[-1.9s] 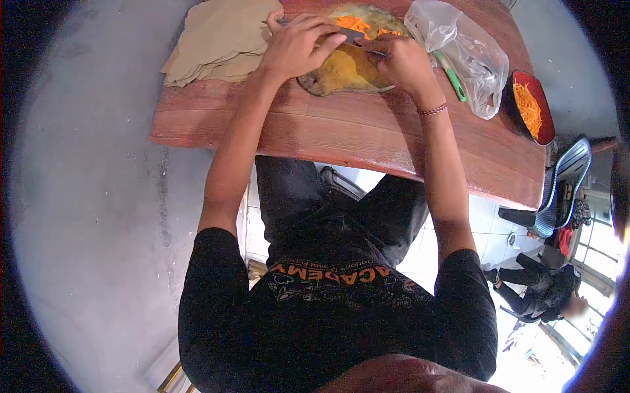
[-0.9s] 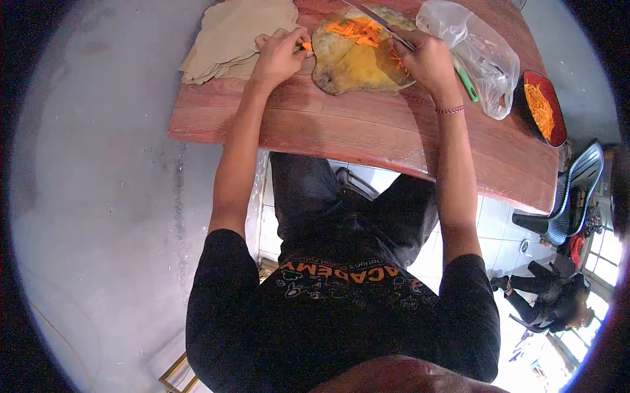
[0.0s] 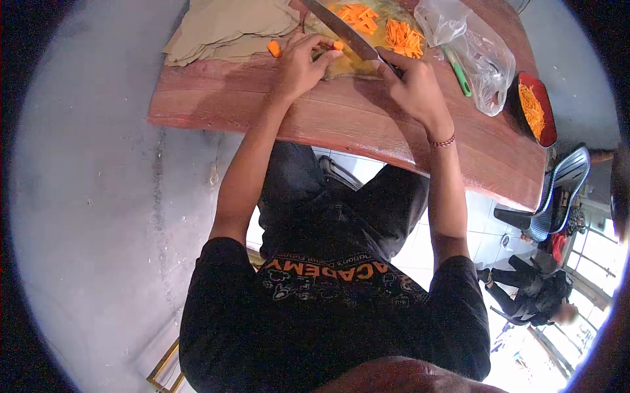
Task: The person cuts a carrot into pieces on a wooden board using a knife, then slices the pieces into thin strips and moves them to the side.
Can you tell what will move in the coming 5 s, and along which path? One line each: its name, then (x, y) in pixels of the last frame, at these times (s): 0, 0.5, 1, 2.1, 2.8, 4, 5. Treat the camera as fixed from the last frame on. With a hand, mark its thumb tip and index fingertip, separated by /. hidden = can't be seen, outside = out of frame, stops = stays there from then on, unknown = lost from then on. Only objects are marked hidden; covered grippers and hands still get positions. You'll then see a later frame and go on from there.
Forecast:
kitchen knife: (360, 45) (358, 49) (352, 51) (351, 54) (351, 57) (365, 46) (361, 58)
left hand: (336, 54)/(330, 45) (341, 52)/(333, 44) (334, 52)/(327, 46) (305, 31)/(319, 25) (307, 35)/(319, 32) (338, 52)/(326, 45) (330, 57)/(320, 44)
right hand: (380, 64)/(378, 55) (380, 70)/(380, 60) (369, 69)/(368, 58) (372, 75)/(370, 64) (372, 75)/(367, 64) (377, 65)/(378, 59) (386, 81)/(378, 61)

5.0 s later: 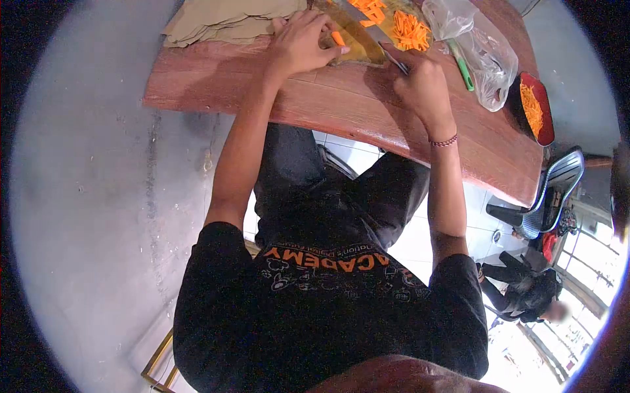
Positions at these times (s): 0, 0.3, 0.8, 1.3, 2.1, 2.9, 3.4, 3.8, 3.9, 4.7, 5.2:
kitchen knife: (370, 45) (361, 51) (403, 44) (397, 58) (378, 45) (364, 26) (371, 40) (361, 30) (359, 26) (367, 37) (357, 22)
carrot piece: (338, 38) (336, 35) (354, 17) (340, 41) (359, 39) stops
left hand: (338, 42)/(328, 29) (356, 35)/(346, 18) (352, 24)/(343, 16) (353, 43)/(343, 34) (356, 46)/(350, 34) (358, 46)/(352, 37) stops
right hand: (394, 70)/(387, 49) (377, 71)/(376, 58) (411, 74)/(413, 68) (413, 85)/(412, 69) (395, 61)/(389, 49) (379, 44)/(376, 31) (387, 58)/(384, 44) (376, 49)/(375, 39) (372, 42)/(372, 32) (380, 55)/(377, 40) (366, 34)/(368, 26)

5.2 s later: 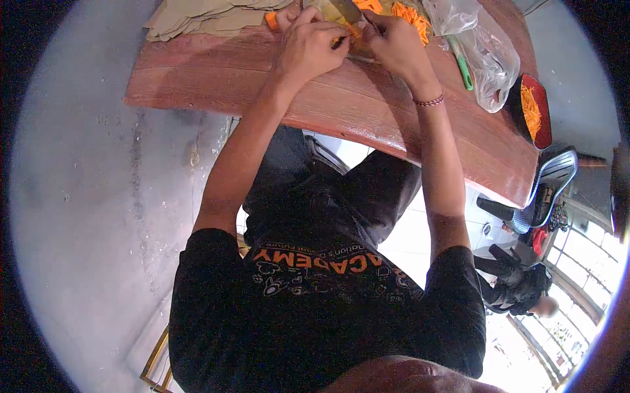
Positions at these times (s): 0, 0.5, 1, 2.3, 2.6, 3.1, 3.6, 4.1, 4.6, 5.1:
kitchen knife: (352, 14) (365, 28) (362, 31) (356, 3) (361, 37) (359, 45) (347, 36) stops
carrot piece: (352, 32) (352, 33) (351, 33) (334, 31) stops
left hand: (349, 41)/(348, 33) (352, 40)/(346, 34) (352, 43)/(347, 36) (340, 43)/(328, 23) (340, 44)/(328, 25) (338, 42)/(326, 26) (339, 42)/(325, 28) stops
right hand: (362, 27)/(364, 18) (382, 45)/(379, 36) (378, 49)/(375, 35) (365, 15)/(367, 8) (373, 55)/(372, 42) (374, 63)/(373, 53) (352, 58)/(359, 52) (363, 48)/(362, 38) (360, 55)/(361, 45) (359, 55)/(360, 46)

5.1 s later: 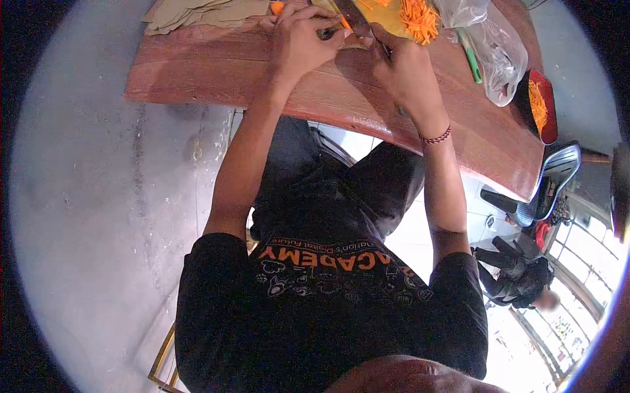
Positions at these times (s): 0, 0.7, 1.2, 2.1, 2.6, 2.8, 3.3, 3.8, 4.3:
kitchen knife: (359, 25) (358, 26) (352, 18) (357, 25) (349, 17) (344, 6) (356, 23) stops
right hand: (372, 46)/(372, 36) (371, 51)/(369, 34) (356, 43)/(365, 35) (371, 51)/(367, 32) (356, 38)/(361, 30) (352, 21)/(361, 18) (369, 40)/(368, 32) (370, 46)/(370, 32) (372, 48)/(370, 32)

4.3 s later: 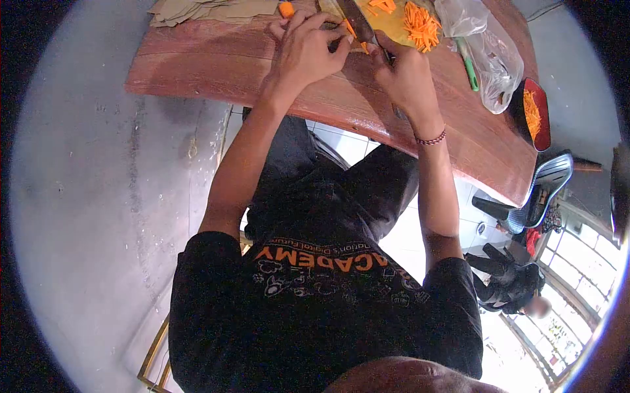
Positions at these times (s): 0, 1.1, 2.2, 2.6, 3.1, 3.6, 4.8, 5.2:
kitchen knife: (363, 30) (358, 28) outside outside (381, 1) outside (385, 18) (381, 27)
carrot piece: (350, 28) (350, 29) (373, 14) hidden hidden hidden hidden hidden
carrot piece: (286, 10) (286, 10) (286, 10) (286, 10) hidden hidden (352, 16) (349, 17)
pile of flat carrot slices: (382, 5) (382, 5) (382, 5) outside outside outside stops
left hand: (348, 39)/(341, 30) (348, 39)/(343, 32) (280, 24)/(268, 11) (297, 13)/(277, 7) (374, 8)/outside outside (354, 23)/(343, 10) (345, 20)/(342, 13)
right hand: (377, 52)/(376, 37) (368, 54)/(370, 42) (377, 13)/(378, 11) outside (388, 15)/outside (406, 6)/outside (406, 39)/(403, 33) (403, 51)/(399, 41)

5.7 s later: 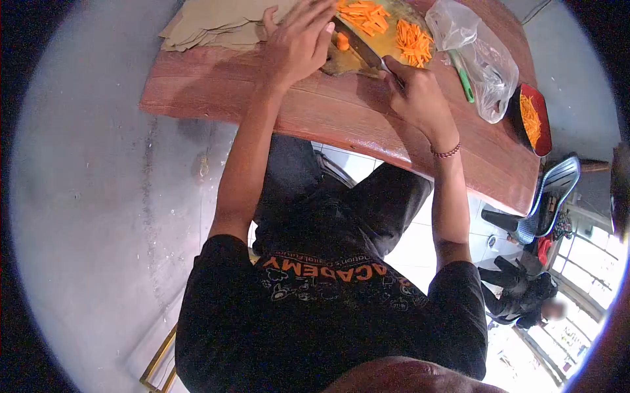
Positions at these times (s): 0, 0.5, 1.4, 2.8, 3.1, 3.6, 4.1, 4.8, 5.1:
kitchen knife: (366, 53) (368, 57) (388, 52) (382, 64) (372, 59) (371, 62) (362, 56) (360, 54) (352, 47)
left hand: (328, 23)/outside (340, 41)/(335, 20) (339, 74)/(341, 56) (348, 60)/(351, 43) (346, 60)/(337, 44) (345, 58)/(340, 49) stops
right hand: (387, 76)/(386, 66) (387, 78)/(390, 73) (400, 76)/(401, 62) (396, 85)/(396, 79) (390, 77)/(389, 74) (388, 77)/(388, 73) (374, 74)/(376, 68) (368, 75)/(376, 68) (357, 69)/(371, 61)

